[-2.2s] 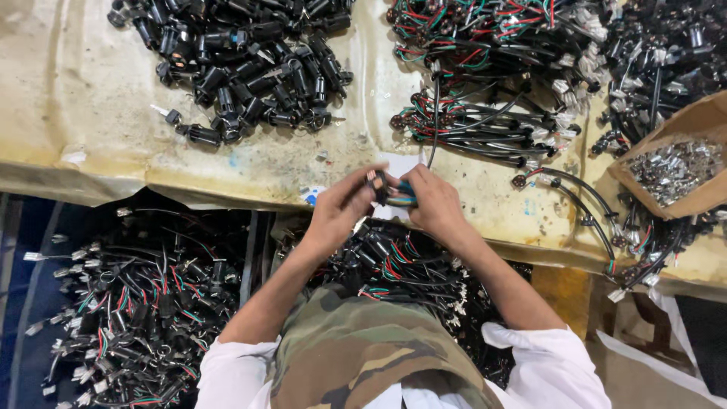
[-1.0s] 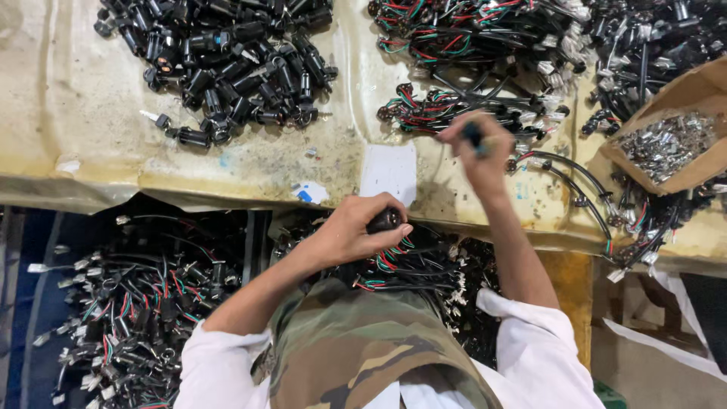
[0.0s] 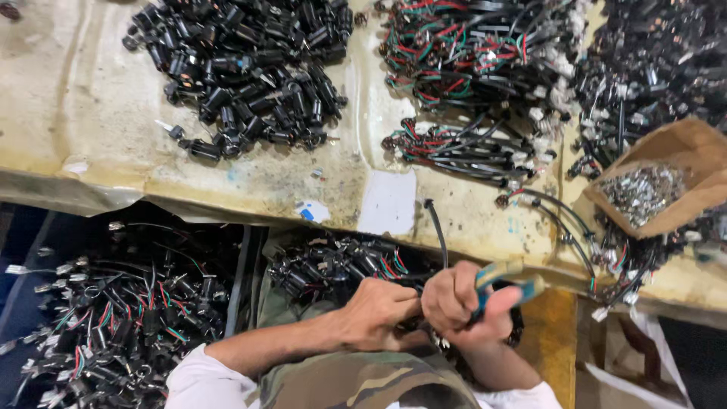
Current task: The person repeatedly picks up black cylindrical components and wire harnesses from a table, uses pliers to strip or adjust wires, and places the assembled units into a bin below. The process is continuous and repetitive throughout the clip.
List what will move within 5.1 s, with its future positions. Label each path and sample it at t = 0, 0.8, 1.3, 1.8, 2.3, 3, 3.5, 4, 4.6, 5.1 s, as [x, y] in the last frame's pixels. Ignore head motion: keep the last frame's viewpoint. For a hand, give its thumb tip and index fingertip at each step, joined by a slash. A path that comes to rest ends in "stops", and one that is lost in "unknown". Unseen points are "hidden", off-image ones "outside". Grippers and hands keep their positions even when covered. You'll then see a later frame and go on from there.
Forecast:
blue-handled pliers: [498, 289] [440, 146] [429, 225] [389, 222] [429, 281] [488, 299] [414, 160] [427, 213] [395, 223] [417, 245]
black cylindrical key switch: hidden hidden [328, 102] [361, 191] [384, 281] [401, 315] hidden hidden hidden hidden
black cylindrical key switch: hidden hidden hidden hidden hidden hidden hidden hidden [388, 194] [373, 226]
black wire harness: hidden hidden hidden [434, 177] [401, 211] [399, 239] hidden hidden hidden hidden
black wire harness: hidden hidden hidden hidden hidden hidden hidden [389, 217] [434, 166] [432, 190]
left hand: [421, 338]/[409, 316] [373, 320]/[386, 305] [350, 114]/[328, 106] [372, 203]/[363, 180] [394, 298]/[396, 282] [419, 336]/[406, 317] [356, 312]/[385, 290] [331, 128]/[332, 110] [377, 193]/[398, 177] [375, 213]/[380, 229]
right hand: [520, 311]/[471, 312] [426, 158]/[442, 146] [414, 215]/[418, 209] [383, 240]/[394, 219] [411, 290]/[412, 275] [499, 307]/[458, 312] [408, 164]/[424, 153] [415, 213]/[420, 199] [400, 236]/[402, 212] [404, 249]/[410, 244]

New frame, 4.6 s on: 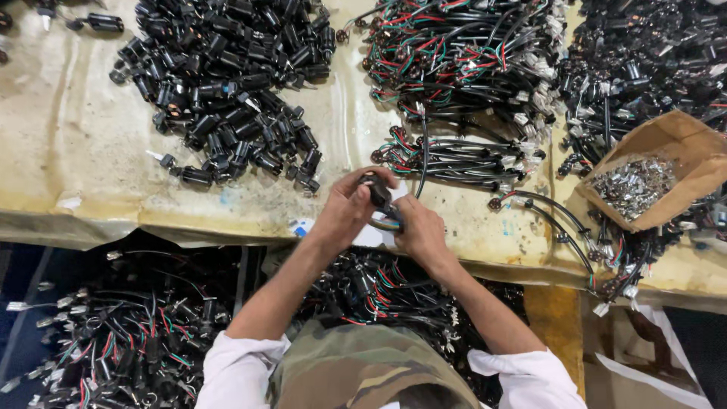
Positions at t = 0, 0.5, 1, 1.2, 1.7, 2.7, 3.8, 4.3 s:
blue-handled pliers: [389, 218] [411, 240] [425, 273] [408, 261] [492, 288] [399, 227] [421, 273] [504, 276]
black cylindrical key switch: [377, 191] [363, 225] [382, 269] [373, 266] [404, 313] hidden hidden hidden
black cylindrical key switch: hidden hidden hidden hidden hidden [330, 173] [388, 286] [410, 313]
black wire harness: [425, 159] [423, 183] [405, 202] [374, 206] [409, 232] hidden hidden hidden
black wire harness: hidden hidden hidden hidden hidden [421, 152] [404, 210] [429, 235]
left hand: [366, 191]/[387, 173] [364, 211]/[371, 227] [399, 296]/[403, 282] [385, 288]/[388, 275] [419, 327]/[403, 310] [342, 182]/[331, 162] [398, 298]/[397, 279] [422, 320]/[411, 301]
right hand: [395, 231]/[395, 207] [398, 245]/[404, 239] [417, 280]/[412, 264] [392, 262]/[393, 251] [503, 296]/[458, 301] [391, 229]/[400, 215] [398, 289]/[397, 271] [521, 295]/[473, 303]

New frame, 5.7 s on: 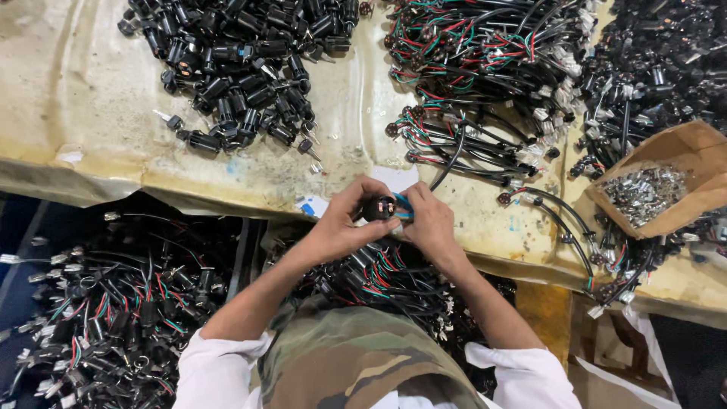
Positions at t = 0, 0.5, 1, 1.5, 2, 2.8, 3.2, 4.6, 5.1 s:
blue-handled pliers: [402, 208] [441, 260] [524, 279] [506, 179] [461, 191] [545, 219] [443, 258] [436, 241] [510, 282]
black cylindrical key switch: [379, 208] [394, 262] [412, 298] [356, 302] hidden hidden hidden hidden hidden
black cylindrical key switch: hidden hidden hidden hidden hidden [387, 233] [401, 270] [389, 257] [407, 303]
black wire harness: [452, 159] [419, 192] [401, 226] [419, 269] hidden hidden hidden hidden hidden
black wire harness: hidden hidden hidden hidden hidden hidden [414, 186] [389, 205] [412, 224]
left hand: [393, 225]/[389, 201] [402, 281]/[401, 260] [417, 303]/[407, 288] [374, 325]/[395, 310] [324, 94]/[295, 90] [409, 252]/[413, 230] [408, 285]/[414, 265] [405, 276]/[394, 262] [420, 318]/[407, 300]
right hand: [398, 219]/[405, 196] [419, 267]/[426, 254] [540, 303]/[486, 290] [475, 177]/[474, 188] [427, 188]/[428, 189] [509, 207]/[513, 200] [412, 270]/[416, 260] [407, 260]/[415, 252] [513, 292]/[470, 297]

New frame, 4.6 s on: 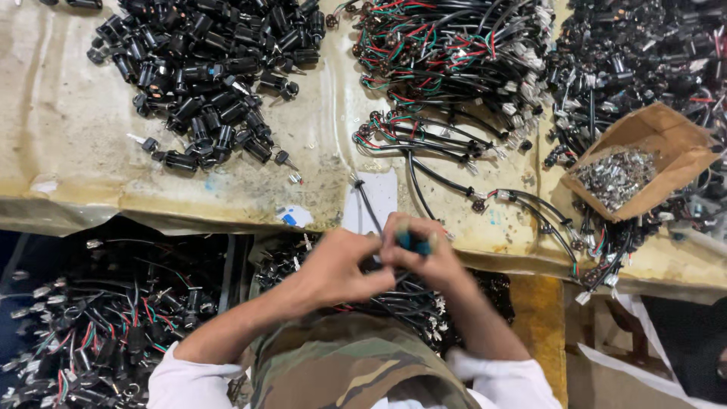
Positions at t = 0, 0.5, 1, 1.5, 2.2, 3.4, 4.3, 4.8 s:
blue-handled pliers: [415, 242] [486, 276] [431, 202] [442, 169] [450, 163] [466, 173] [461, 162] [463, 163]
black cylindrical key switch: [371, 262] [393, 307] [347, 310] [365, 264] [386, 214] stops
black wire harness: [369, 210] [393, 228] [414, 325] [417, 294] [421, 257] stops
black wire harness: hidden hidden [359, 6] [359, 6] hidden hidden outside outside
left hand: [388, 280]/[376, 267] [407, 321]/[392, 303] [359, 333]/[380, 311] [379, 61]/[385, 51] outside [516, 117]/[519, 62] [404, 12]/[393, 7] outside
right hand: [387, 264]/[395, 255] [489, 286]/[451, 295] [426, 204]/[438, 197] [439, 167]/[449, 160] [447, 162]/[456, 156] [460, 158]/[472, 155] [459, 151]/[468, 150] [458, 148]/[466, 151]

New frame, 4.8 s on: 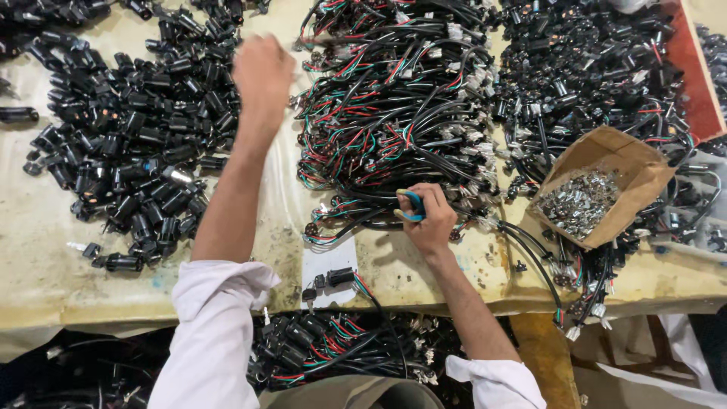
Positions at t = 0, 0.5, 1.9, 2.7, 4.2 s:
blue-handled pliers: [411, 207] [413, 206] outside [446, 390] [245, 332]
bundle of wired key switches: [341, 347] [341, 347] [347, 372] [365, 368] outside
left hand: [281, 51]/[271, 52] [396, 129]/[383, 120] [381, 408]/[399, 325] [402, 394]/[400, 323] outside
right hand: [403, 193]/[411, 194] [405, 194]/[414, 194] outside [414, 383]/[419, 370] [238, 350]/[236, 352]

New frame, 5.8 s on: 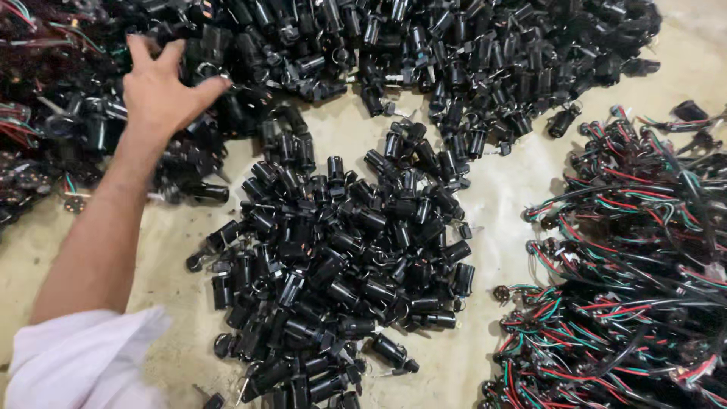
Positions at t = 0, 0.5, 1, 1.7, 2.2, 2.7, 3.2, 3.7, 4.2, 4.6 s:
handful of black key switches: [233, 74] [289, 29] [327, 127] [287, 189] hidden hidden hidden hidden hidden hidden
bunch of black key switches: hidden hidden hidden [363, 133] [353, 119] [351, 256] [359, 304] [359, 304] hidden hidden
bunch of black key switches: hidden hidden hidden hidden hidden [329, 34] [336, 70] [365, 149] [379, 278] [399, 400]
left hand: [227, 95]/[189, 57] [339, 48]/[311, 18] [352, 151]/[341, 109] [100, 172]/[75, 149] [264, 90]/[275, 73] [289, 277]/[308, 224] [201, 45]/[191, 59] [346, 110]/[359, 112] [380, 300]/[383, 250] [373, 389]/[378, 350]

